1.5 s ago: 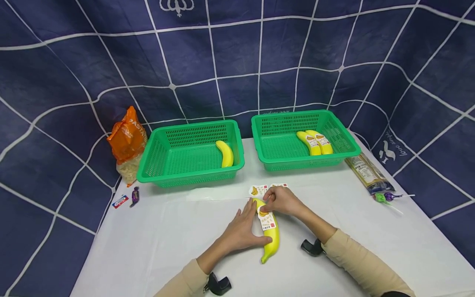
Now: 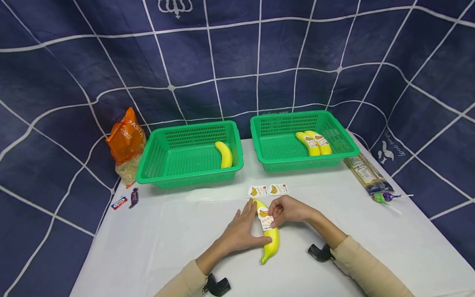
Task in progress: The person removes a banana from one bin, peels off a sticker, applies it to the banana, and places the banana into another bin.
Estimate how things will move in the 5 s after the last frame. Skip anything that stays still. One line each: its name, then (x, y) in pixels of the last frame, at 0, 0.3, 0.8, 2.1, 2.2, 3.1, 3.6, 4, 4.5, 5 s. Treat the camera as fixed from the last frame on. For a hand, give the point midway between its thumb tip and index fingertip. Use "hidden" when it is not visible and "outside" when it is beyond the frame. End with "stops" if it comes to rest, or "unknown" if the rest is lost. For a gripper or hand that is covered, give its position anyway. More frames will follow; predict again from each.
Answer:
right hand: (269, 224) (271, 224) (269, 219) (266, 221) (266, 221) (267, 223) (266, 221) (266, 215) (261, 217) (261, 217)

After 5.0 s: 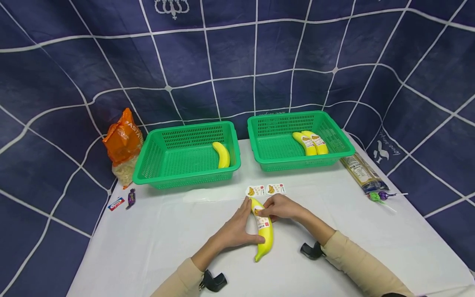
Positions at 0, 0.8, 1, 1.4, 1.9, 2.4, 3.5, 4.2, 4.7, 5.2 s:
yellow banana: (264, 229) (266, 230) (266, 229) (268, 230) (270, 231) (270, 231) (298, 209) (297, 142) (297, 133) (295, 143)
white banana label sticker: (262, 219) (264, 219) (263, 219) (264, 220) (266, 222) (266, 222) (291, 200) (293, 135) (294, 127) (292, 139)
left hand: (256, 221) (258, 183) (262, 168) (261, 148) stops
right hand: (258, 217) (259, 217) (259, 218) (260, 220) (261, 221) (262, 220) (286, 195) (290, 132) (294, 123) (292, 137)

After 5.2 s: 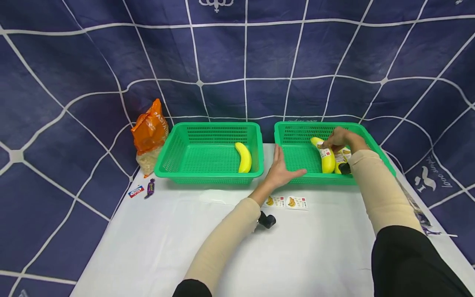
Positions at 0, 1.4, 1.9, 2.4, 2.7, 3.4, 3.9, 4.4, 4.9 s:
yellow banana: (327, 155) (325, 159) (326, 160) (330, 167) stops
left hand: (291, 157) (291, 157) (291, 157) (292, 157) (292, 155) (280, 142) (210, 146) (167, 156) (164, 160)
right hand: (324, 148) (326, 156) (325, 155) (328, 150) (331, 148) (326, 153) (313, 153) (303, 158) (295, 160)

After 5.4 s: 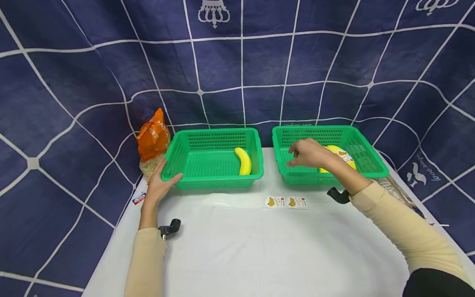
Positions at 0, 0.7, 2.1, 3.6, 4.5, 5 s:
yellow banana: (244, 161) (244, 161) (244, 161) (238, 162) (238, 156) (245, 149)
right hand: (287, 161) (255, 151) (233, 147) (235, 159) (235, 148) (242, 138)

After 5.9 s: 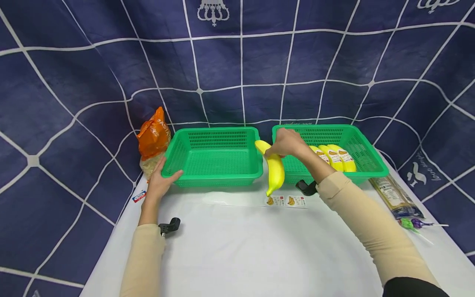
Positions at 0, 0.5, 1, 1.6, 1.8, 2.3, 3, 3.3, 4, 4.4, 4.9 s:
yellow banana: (275, 167) (284, 194) (279, 228) (278, 235) stops
right hand: (270, 157) (279, 186) (275, 219) (274, 228) (274, 229) (274, 228) (272, 227) (272, 227) (272, 227) (274, 207) (269, 200)

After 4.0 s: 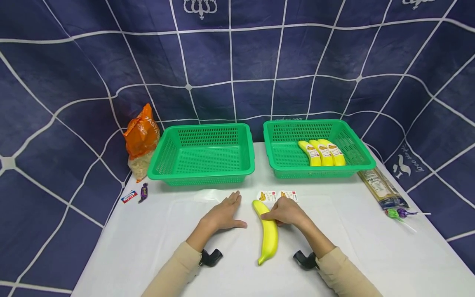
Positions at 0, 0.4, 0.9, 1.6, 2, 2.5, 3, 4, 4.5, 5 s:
white banana label sticker: (266, 196) (266, 196) (263, 195) (262, 196) (259, 194) (260, 194) (264, 195) (281, 195) stops
right hand: (264, 223) (266, 203) (261, 197) (256, 198) (254, 197) (255, 198) (259, 196) (280, 194) stops

